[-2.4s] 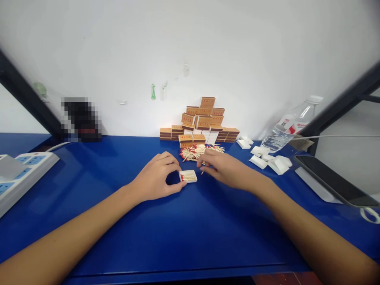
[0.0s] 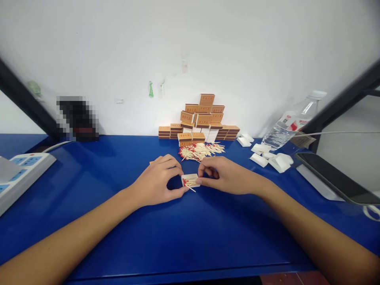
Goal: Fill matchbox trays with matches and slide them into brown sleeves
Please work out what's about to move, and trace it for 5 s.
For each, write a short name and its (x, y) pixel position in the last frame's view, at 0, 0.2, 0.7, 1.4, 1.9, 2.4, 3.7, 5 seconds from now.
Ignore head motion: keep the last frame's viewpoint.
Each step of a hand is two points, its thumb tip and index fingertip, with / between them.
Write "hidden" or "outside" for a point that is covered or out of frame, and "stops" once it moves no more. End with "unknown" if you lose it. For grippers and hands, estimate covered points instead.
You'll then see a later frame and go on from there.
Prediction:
right hand: (199, 180)/(204, 180) (197, 181)/(204, 184) (193, 191)/(194, 187) (197, 172)/(198, 172) (207, 163)/(210, 164) (207, 162)/(212, 166) (197, 182)/(201, 185) (200, 170)/(203, 171)

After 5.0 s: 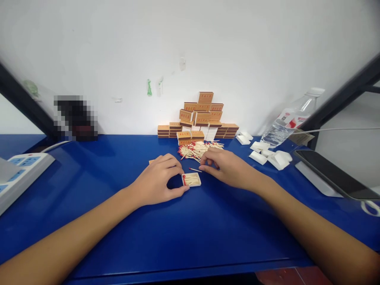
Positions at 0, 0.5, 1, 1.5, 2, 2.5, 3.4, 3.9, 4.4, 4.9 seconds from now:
red-tipped wooden match: (195, 169) (191, 176) hidden hidden hidden hidden hidden hidden hidden hidden
red-tipped wooden match: hidden hidden hidden (197, 168) (197, 169) (197, 169) (189, 175) hidden hidden hidden
red-tipped wooden match: hidden hidden hidden hidden (199, 163) (199, 165) hidden hidden (194, 167) (190, 174)
right hand: (200, 168)/(203, 169) (196, 172)/(200, 175) (202, 161)/(206, 163) (204, 166)/(208, 165) (206, 160)/(206, 160) (204, 163)/(207, 165) (193, 175)/(195, 179) (194, 174)/(194, 177) (198, 176)/(199, 177) (195, 173)/(196, 176)

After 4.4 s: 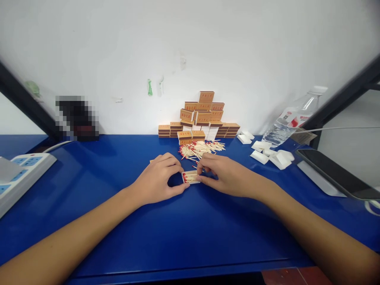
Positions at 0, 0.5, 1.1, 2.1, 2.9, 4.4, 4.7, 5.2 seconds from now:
red-tipped wooden match: (195, 167) (191, 174) hidden hidden hidden hidden hidden hidden
red-tipped wooden match: hidden hidden hidden hidden (198, 166) (200, 166) (192, 173) hidden
right hand: (199, 176)/(200, 177) (196, 173)/(197, 176) (191, 176)/(191, 178) (199, 167)/(204, 165) (204, 165)/(207, 167) (206, 164)/(209, 167) (197, 171)/(201, 173) (196, 173)/(198, 176)

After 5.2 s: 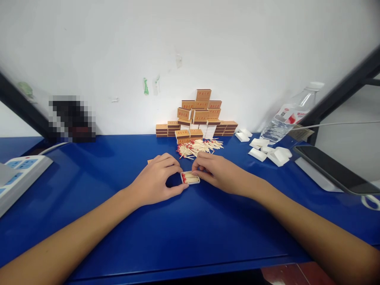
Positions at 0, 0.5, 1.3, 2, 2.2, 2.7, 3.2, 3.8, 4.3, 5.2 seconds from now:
red-tipped wooden match: hidden hidden hidden hidden hidden (200, 160) (189, 176) hidden hidden hidden
right hand: (194, 172)/(196, 176) (202, 163)/(205, 166) (194, 159)/(197, 161) (199, 157)/(205, 159) (198, 157)/(204, 161) (205, 159)/(211, 163) (196, 176)/(198, 179) (194, 173)/(191, 172) (197, 175)/(197, 177) (195, 178)/(197, 181)

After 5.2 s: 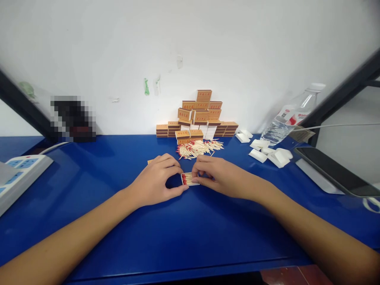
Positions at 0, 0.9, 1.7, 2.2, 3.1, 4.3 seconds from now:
white matchbox tray: (189, 179) (190, 180) (189, 177) (187, 171) (184, 161) (185, 157)
brown matchbox sleeve: (229, 123) (229, 123) (229, 123) (231, 122) (200, 153) (203, 152)
left hand: (188, 187)/(185, 179) (189, 188)/(185, 181) (186, 184)/(184, 176) (184, 178)/(181, 171) (182, 170)/(178, 161) (180, 166)/(178, 155)
right hand: (196, 178)/(197, 181) (191, 179)/(191, 179) (231, 129)/(233, 134) (232, 119)/(236, 126) (203, 148)/(209, 159) (207, 149)/(214, 166)

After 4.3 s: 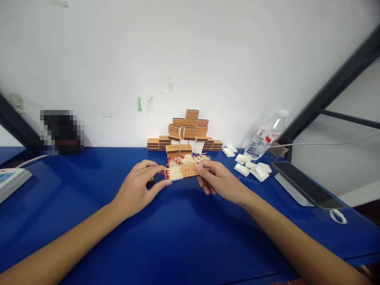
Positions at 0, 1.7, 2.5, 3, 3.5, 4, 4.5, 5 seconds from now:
brown matchbox sleeve: (189, 169) (172, 176) (163, 163) (149, 137) (152, 138) stops
brown matchbox sleeve: (139, 180) (139, 180) (139, 180) (139, 180) (139, 180) (142, 166) (154, 167) (172, 179)
left hand: (169, 182)/(167, 170) (170, 186)/(171, 171) (161, 171)/(160, 157) (146, 142)/(146, 137) (149, 142)/(147, 139) (146, 173)/(141, 169) (156, 178)/(155, 168) (170, 186)/(170, 174)
right hand: (193, 166)/(200, 182) (186, 190)/(172, 170) (199, 199)/(179, 173) (197, 179)/(185, 182) (198, 181)/(186, 183) (200, 180)/(187, 182) (194, 177)/(187, 176) (184, 185)/(182, 180)

